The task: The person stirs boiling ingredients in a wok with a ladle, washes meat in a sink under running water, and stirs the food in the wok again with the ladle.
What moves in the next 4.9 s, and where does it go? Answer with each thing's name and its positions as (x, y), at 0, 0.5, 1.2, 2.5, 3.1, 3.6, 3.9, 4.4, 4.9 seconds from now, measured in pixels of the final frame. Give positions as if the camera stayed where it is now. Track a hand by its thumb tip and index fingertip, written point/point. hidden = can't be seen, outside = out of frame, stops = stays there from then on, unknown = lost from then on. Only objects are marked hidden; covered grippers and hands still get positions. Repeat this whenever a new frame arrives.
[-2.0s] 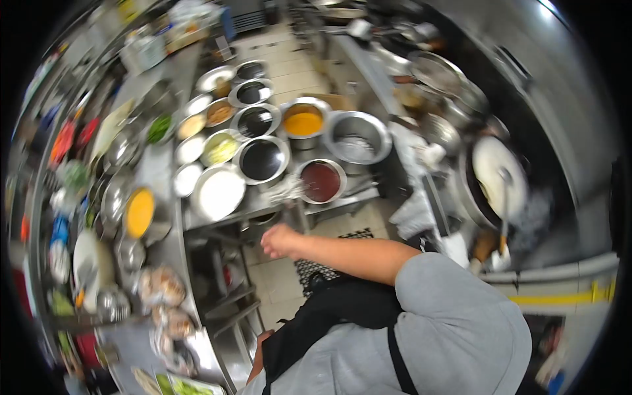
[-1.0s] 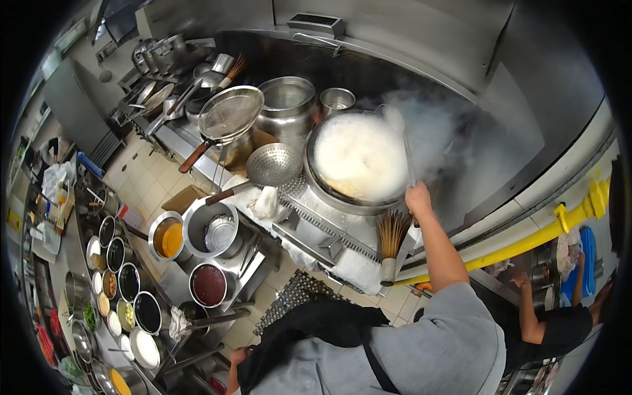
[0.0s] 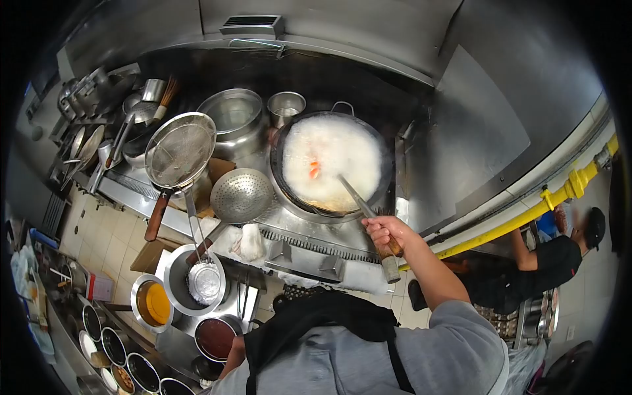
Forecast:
long steel ladle with wooden handle: (357, 199) (395, 202) (373, 211) (385, 192) (384, 217) (363, 213) (362, 212) (358, 206) (301, 169)
left hand: (251, 339)/(250, 333) (249, 323)/(253, 325) (247, 328)/(248, 330) (249, 329)/(251, 333) (250, 326)/(251, 330) (249, 335)/(249, 338) (250, 335)/(249, 338) (247, 334)/(248, 338) (247, 341)/(252, 342)
right hand: (370, 219)/(369, 222) (436, 244)/(437, 227) (404, 244)/(406, 227) (405, 240)/(408, 243) (410, 252)/(407, 254) (387, 232)/(380, 238) (390, 230)/(381, 238) (386, 222)/(376, 229) (332, 174)/(322, 184)

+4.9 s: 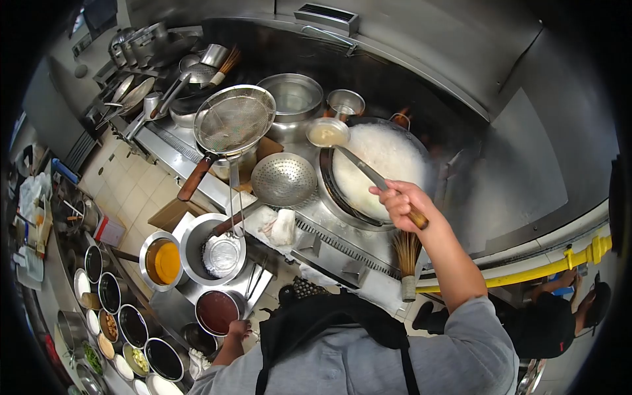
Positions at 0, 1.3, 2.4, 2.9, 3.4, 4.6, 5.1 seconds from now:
long steel ladle with wooden handle: (367, 170) (398, 198) (432, 224) (410, 229) (406, 221) (393, 201) (432, 212)
left hand: (248, 322)/(253, 324) (249, 320)/(250, 323) (254, 306)/(255, 309) (254, 312)/(256, 314) (250, 316)/(251, 318) stops
right hand: (389, 182)/(377, 189) (407, 217)/(399, 220) (452, 281)/(455, 268) (429, 276)/(433, 258) (413, 245)/(418, 232) (404, 222)/(396, 223) (435, 250)/(437, 252)

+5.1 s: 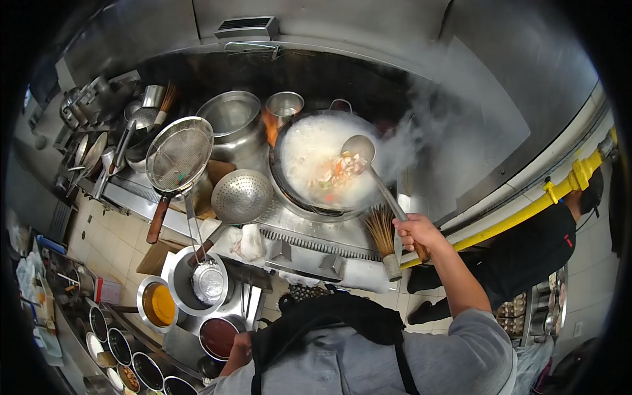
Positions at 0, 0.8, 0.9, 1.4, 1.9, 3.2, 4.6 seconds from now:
long steel ladle with wooden handle: (383, 188) (347, 193) (344, 193) (362, 205) (369, 200) (351, 181) (351, 186)
right hand: (398, 225)/(400, 226) (356, 213)/(352, 215) (354, 211)/(349, 212) (382, 233)/(377, 232) (402, 254)/(403, 242) (359, 200)/(351, 203) (357, 210)/(354, 209)

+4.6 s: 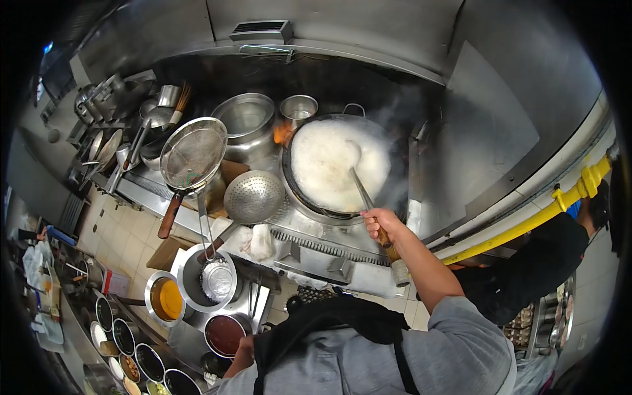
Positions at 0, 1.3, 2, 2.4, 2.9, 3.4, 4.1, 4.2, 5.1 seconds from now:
long steel ladle with wooden handle: (361, 190) (390, 199) (380, 172) (405, 186) (403, 227) (353, 207) (360, 165) (363, 173) (373, 203)
left hand: (256, 332)/(261, 334) (263, 331)/(266, 330) (287, 370)/(281, 367) (300, 384)/(296, 384) (263, 359)/(265, 359) (291, 391)/(290, 391) (294, 385)/(292, 385) (289, 381)/(286, 381) (281, 373)/(274, 371)
right hand: (366, 214)/(363, 213) (418, 255)/(420, 241) (400, 212)/(401, 200) (418, 227)/(415, 223) (431, 260)/(421, 257) (382, 209)/(365, 219) (386, 186)/(385, 179) (395, 194)/(393, 187) (401, 241)/(400, 229)

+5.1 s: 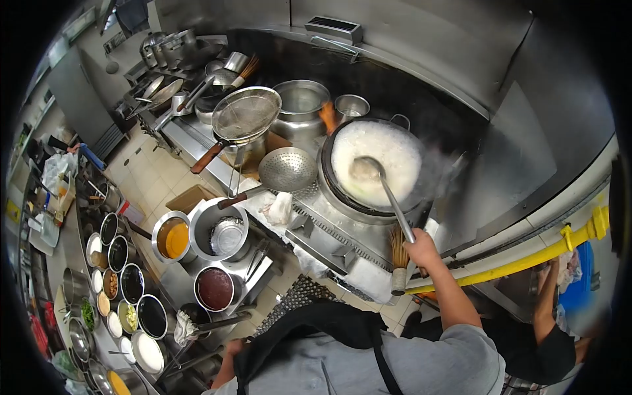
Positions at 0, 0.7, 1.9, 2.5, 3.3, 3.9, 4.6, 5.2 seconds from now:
long steel ladle with wooden handle: (392, 200) (397, 190) (417, 236) (389, 212) (403, 176) (396, 194) hidden hidden
left hand: (251, 343)/(246, 339) (252, 353)/(250, 349) (251, 343)/(250, 340) (248, 348)/(246, 343) (250, 357)/(253, 360) (248, 354)/(251, 358) (259, 377)/(265, 374) outside/(248, 393)
right hand: (408, 243)/(410, 233) (398, 211)/(398, 211) (445, 284)/(447, 276) (405, 251)/(408, 245) (410, 211)/(414, 201) (401, 226)/(406, 217) (280, 311)/(268, 303) (263, 336)/(264, 326)

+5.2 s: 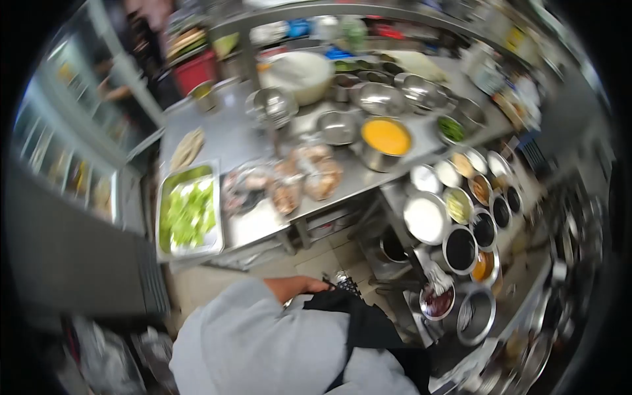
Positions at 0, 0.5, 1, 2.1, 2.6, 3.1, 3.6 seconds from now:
left hand: (336, 289)/(336, 297) (358, 287)/(356, 292) (370, 302)/(366, 303) (328, 263)/(326, 261) (349, 225)/(343, 217) (273, 307)/(269, 307) (246, 362)/(247, 358)
right hand: (390, 340)/(393, 338) (372, 358)/(369, 366) (313, 388)/(312, 387) (349, 384)/(348, 389) (388, 359)/(391, 361) (379, 357)/(382, 358) (358, 305)/(364, 299)

